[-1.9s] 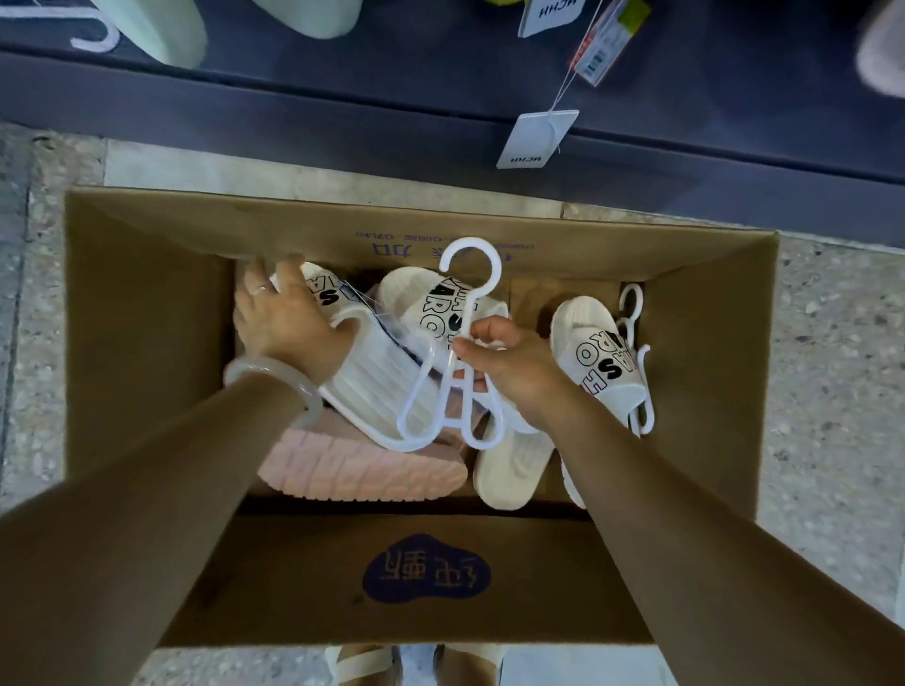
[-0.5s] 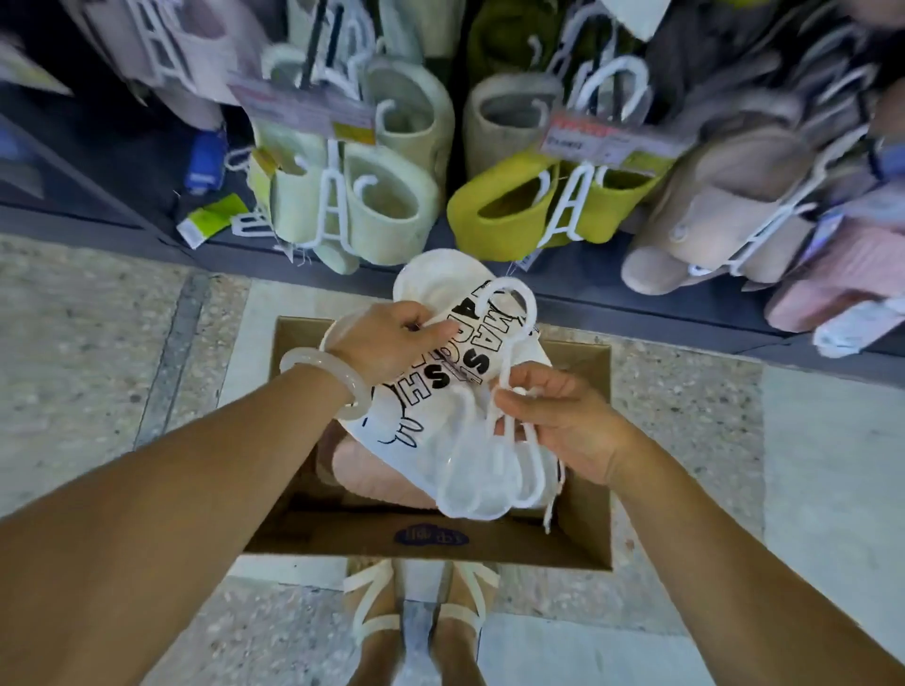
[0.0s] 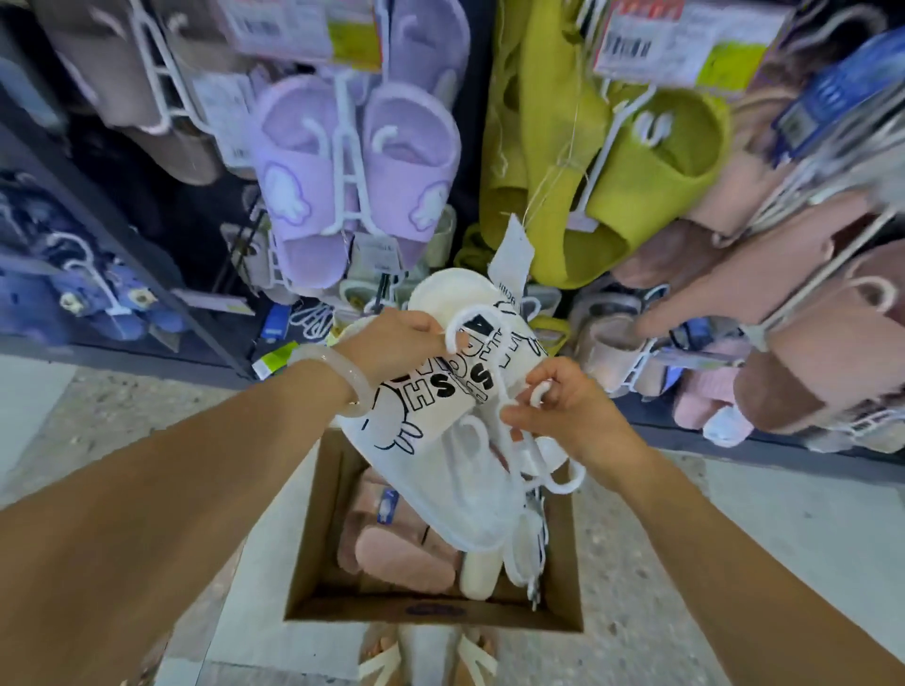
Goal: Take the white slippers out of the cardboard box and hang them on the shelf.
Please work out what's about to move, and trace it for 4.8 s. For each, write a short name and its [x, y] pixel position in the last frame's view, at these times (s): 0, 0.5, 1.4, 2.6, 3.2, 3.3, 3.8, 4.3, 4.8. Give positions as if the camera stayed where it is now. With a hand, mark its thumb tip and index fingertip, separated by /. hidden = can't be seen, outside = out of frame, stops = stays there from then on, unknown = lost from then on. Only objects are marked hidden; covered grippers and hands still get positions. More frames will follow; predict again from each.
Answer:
white slipper with black lettering: [424, 438] [432, 395] [414, 291] [613, 286] [629, 144] [656, 90] outside hidden hidden
white slipper with black lettering: [495, 354] [540, 286] [614, 242] [904, 301] outside outside outside hidden hidden
white plastic slipper hanger: [498, 410] [519, 360] [539, 245] [852, 131] outside outside outside hidden hidden
left hand: [470, 337]/[446, 356] [535, 185]/[526, 264] [489, 26]/[508, 123] outside outside outside unknown
right hand: [500, 413]/[524, 387] [513, 331]/[528, 298] [640, 208]/[630, 210] outside unknown

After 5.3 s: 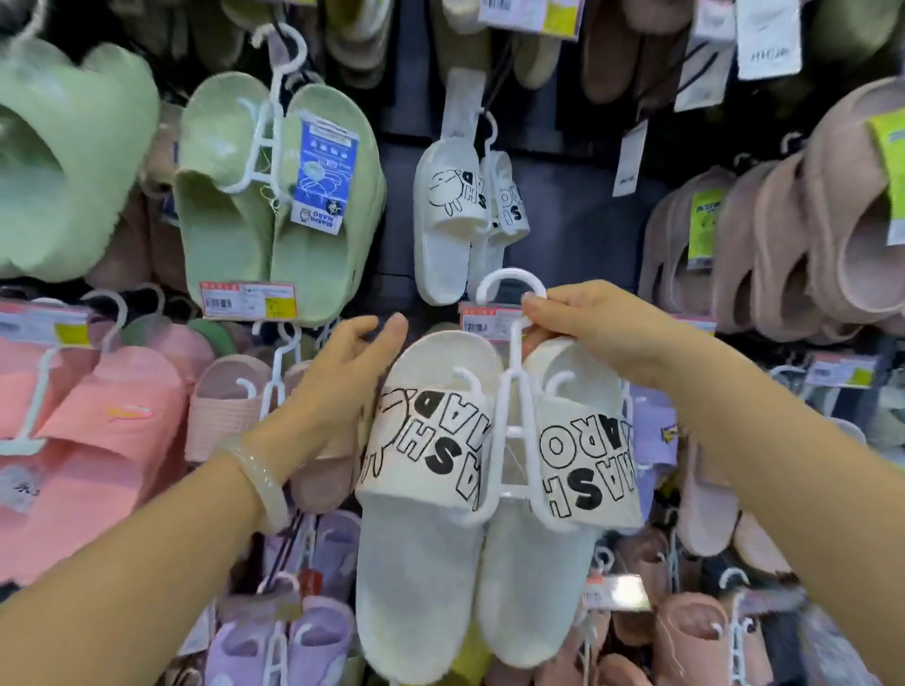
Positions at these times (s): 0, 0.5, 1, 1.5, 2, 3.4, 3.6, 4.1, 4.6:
white slipper with black lettering: [424, 495] [440, 395] [486, 356] [493, 334] [461, 228] [446, 219] [437, 219] [455, 220] [445, 216]
white slipper with black lettering: [563, 495] [582, 398] [632, 356] [604, 326] [563, 234] [550, 224] [564, 225] [581, 208] [542, 218]
white plastic slipper hanger: [513, 410] [534, 312] [569, 298] [567, 257] [537, 156] [517, 145] [518, 146] [523, 157] [502, 162]
left hand: [413, 319]/[400, 329] [460, 279]/[452, 311] [499, 362]/[465, 264] [495, 343]/[457, 219] [482, 226]/[430, 129] [451, 204]/[451, 193] [445, 199]/[443, 187] [456, 212]/[442, 184] [444, 218]/[420, 187]
right hand: [515, 298]/[514, 336] [535, 203]/[541, 249] [560, 205]/[594, 236] [556, 169]/[562, 205] [541, 60]/[539, 105] [555, 172]/[539, 156] [564, 164]/[537, 142] [566, 152]/[550, 130] [542, 153]/[560, 132]

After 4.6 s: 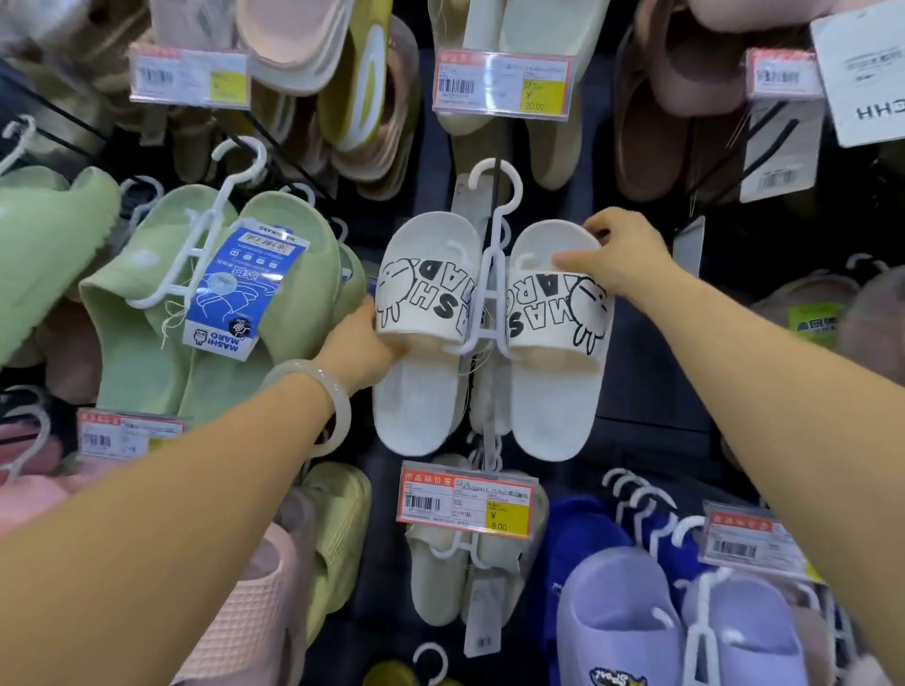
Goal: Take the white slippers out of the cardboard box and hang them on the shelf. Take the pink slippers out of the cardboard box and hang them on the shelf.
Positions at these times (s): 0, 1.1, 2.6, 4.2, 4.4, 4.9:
white slipper with black lettering: [557, 337] [527, 359] hidden hidden hidden hidden
left hand: [418, 336]/[397, 297] [456, 390]/[429, 269] unknown
right hand: [551, 257]/[578, 233] [459, 343]/[481, 256] unknown

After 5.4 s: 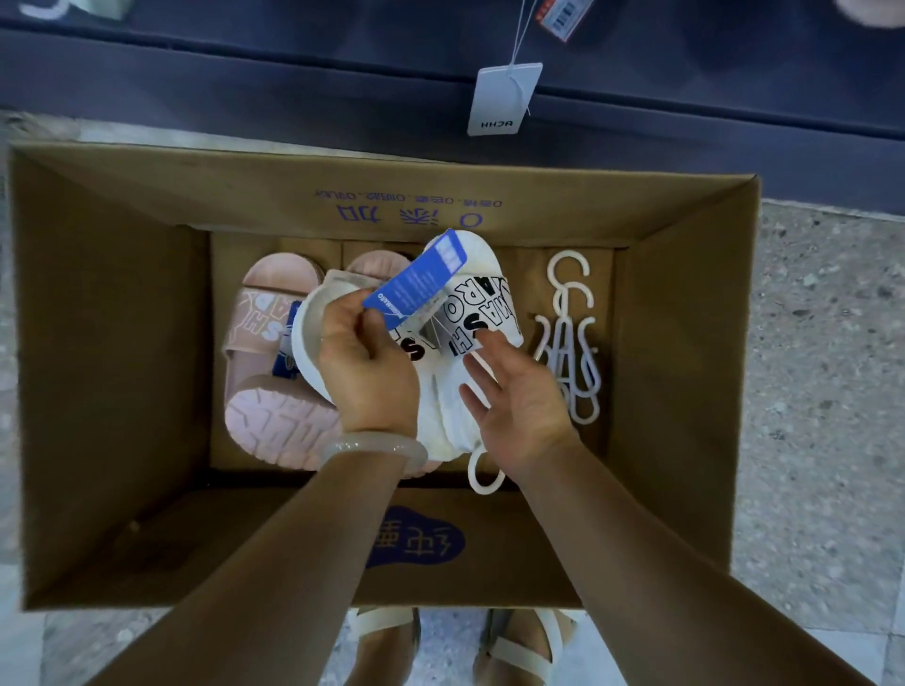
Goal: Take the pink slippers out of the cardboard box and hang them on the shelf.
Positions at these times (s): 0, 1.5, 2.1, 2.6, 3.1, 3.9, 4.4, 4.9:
white slipper with black lettering and rabbit: [361, 361] [348, 422] [384, 465] [394, 497] [368, 468] [336, 466] [328, 463] [319, 476]
white slipper with black lettering and rabbit: [470, 332] [523, 280] [463, 293] [493, 307] [493, 328] [495, 394] [488, 440] [593, 390]
left hand: [364, 309]/[378, 292] [340, 273]/[324, 262] [390, 258]/[380, 250] [449, 336]/[436, 291] [426, 331]/[430, 280] [474, 401]/[412, 252] [420, 369]/[409, 283] [369, 351]/[363, 313]
right hand: [484, 336]/[471, 328] [556, 305]/[566, 269] [495, 327]/[497, 335] [521, 381]/[515, 362] [544, 360]/[522, 371] [448, 342]/[456, 364] [467, 401]/[539, 326] [627, 392]/[647, 347]

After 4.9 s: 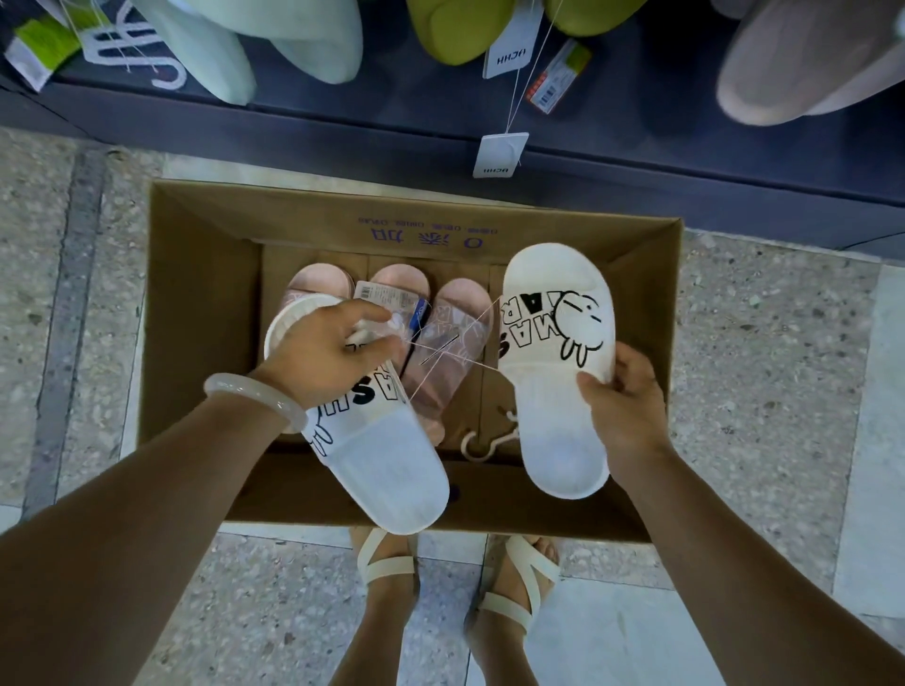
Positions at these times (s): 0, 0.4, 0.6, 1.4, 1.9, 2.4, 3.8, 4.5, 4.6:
white slipper with black lettering and rabbit: [361, 417] [317, 385] [343, 398] [367, 395] [372, 407] [380, 396] [379, 371] [380, 385] [380, 388]
white slipper with black lettering and rabbit: [557, 368] [554, 404] [526, 421] [488, 361] [480, 342] [536, 348] [444, 336] stops
white plastic slipper hanger: [547, 318] [547, 318] [547, 318] [547, 318] [547, 318] hidden [543, 332] [534, 340] [551, 337]
left hand: [399, 332]/[394, 307] [373, 324]/[366, 283] [419, 367]/[417, 284] [428, 329]/[445, 276] [435, 334]/[429, 350] [433, 324]/[419, 289] [424, 315]/[413, 320] [418, 316]/[408, 337] [418, 308]/[410, 329]
right hand: [579, 368]/[597, 338] [570, 366]/[607, 310] [527, 379]/[527, 358] [533, 333]/[506, 361] [527, 353]/[496, 352] [545, 322]/[576, 307] [536, 348]/[560, 343] [521, 376]/[534, 358] [531, 373]/[531, 363]

